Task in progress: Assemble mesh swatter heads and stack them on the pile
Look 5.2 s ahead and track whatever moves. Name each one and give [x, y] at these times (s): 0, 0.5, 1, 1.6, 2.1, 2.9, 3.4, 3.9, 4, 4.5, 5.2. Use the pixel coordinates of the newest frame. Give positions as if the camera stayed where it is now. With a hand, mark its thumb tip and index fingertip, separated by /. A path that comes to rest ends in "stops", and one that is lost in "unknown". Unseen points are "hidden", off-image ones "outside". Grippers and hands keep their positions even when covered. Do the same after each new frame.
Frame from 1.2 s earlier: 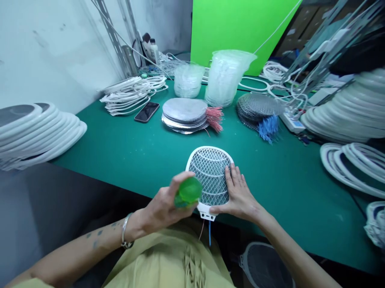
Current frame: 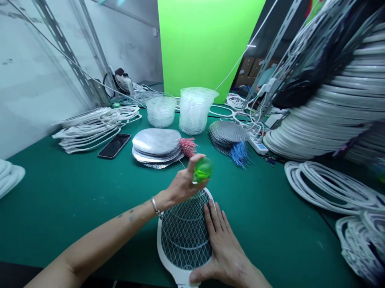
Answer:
green plastic bottle: [202, 170] [194, 165] [214, 180] [196, 232] [216, 270] [132, 183] [132, 176] [132, 176] [132, 176] [132, 176] hidden
assembled white mesh swatter head: [185, 233] [185, 233] [185, 233] [185, 233] [185, 233] [185, 233] [185, 233] hidden hidden outside outside
left hand: [204, 182]/[203, 160] [201, 179]/[197, 159] [218, 194]/[216, 168] [206, 252]/[202, 207] outside/[223, 253] [141, 191]/[129, 171] [168, 232]/[162, 209] outside unknown
right hand: [191, 274]/[205, 204] [191, 273]/[205, 204] [189, 271]/[205, 213] [215, 233]/[206, 211] [214, 232]/[205, 212] [216, 229]/[217, 206] unknown

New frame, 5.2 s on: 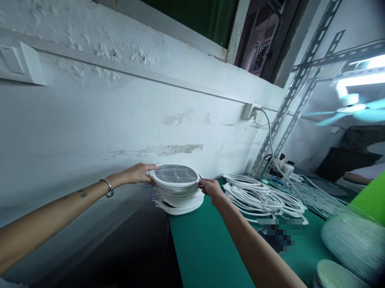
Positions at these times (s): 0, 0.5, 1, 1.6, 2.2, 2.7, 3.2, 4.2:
assembled white mesh swatter head: [175, 175] [183, 173] stops
left hand: [156, 184]/[162, 169] [164, 182]/[170, 172] [164, 175]/[167, 170] [165, 179]/[166, 168] [147, 191]/[144, 191] [162, 201]/[161, 191] [162, 201]/[161, 195] [187, 173]/[189, 172]

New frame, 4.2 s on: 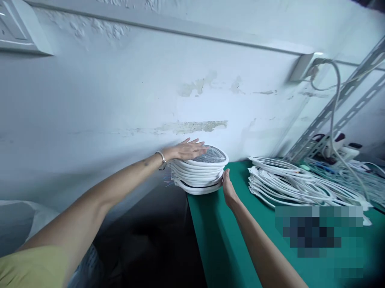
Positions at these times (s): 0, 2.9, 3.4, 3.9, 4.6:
left hand: [206, 152]/[209, 151] [327, 156]/[320, 153] unknown

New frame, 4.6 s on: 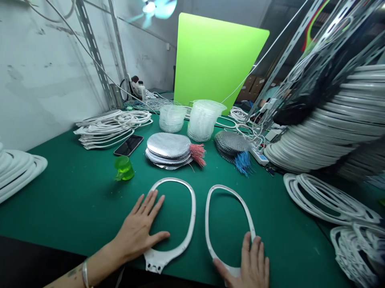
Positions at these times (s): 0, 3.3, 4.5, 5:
metal mesh sheet with blue wire: hidden [241, 142] [236, 140] [233, 140]
left hand: [166, 234]/[167, 199] [237, 137]/[233, 136] [231, 136]/[229, 134] unknown
right hand: [218, 251]/[250, 234] [248, 147]/[250, 147] [243, 137]/[244, 139] [236, 131]/[236, 134]

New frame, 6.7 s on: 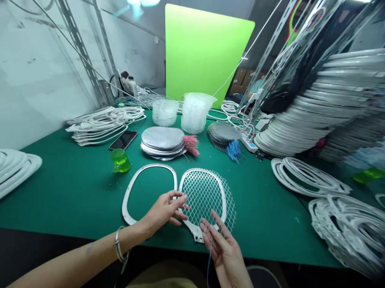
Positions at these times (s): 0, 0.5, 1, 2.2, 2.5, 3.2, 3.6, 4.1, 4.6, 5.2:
metal mesh sheet with blue wire: [208, 202] [204, 197] [203, 195] [202, 193] [202, 193] [202, 192] [202, 192] [208, 198] stops
left hand: [188, 194]/[186, 195] [175, 180]/[174, 182] [199, 203]/[204, 193] [194, 256]/[207, 244] [200, 261]/[203, 258] [202, 256]/[202, 259] [200, 260]/[205, 259] [200, 220]/[202, 194] [197, 188]/[201, 184] [204, 142]/[202, 149]
right hand: [211, 221]/[213, 211] [204, 212]/[209, 208] [203, 209]/[205, 208] [200, 217]/[194, 195] [199, 220]/[195, 195] [199, 230]/[195, 194] [198, 231]/[195, 195] [212, 237]/[201, 198] [196, 98]/[198, 99] [196, 93]/[199, 92]

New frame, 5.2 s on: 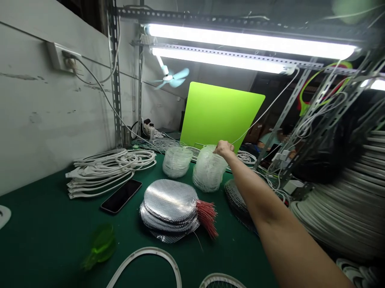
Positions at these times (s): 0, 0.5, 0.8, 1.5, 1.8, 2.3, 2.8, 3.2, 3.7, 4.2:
clear ribbed plastic spacer: [212, 150] [228, 230] outside outside outside outside outside outside outside outside
left hand: [222, 212]/[219, 222] outside outside [219, 274]/[220, 277] [220, 275]/[220, 276] [218, 278]/[219, 281] outside outside outside outside
right hand: [212, 149]/[216, 147] [256, 258]/[239, 253] outside outside outside outside outside/[228, 285] outside unknown

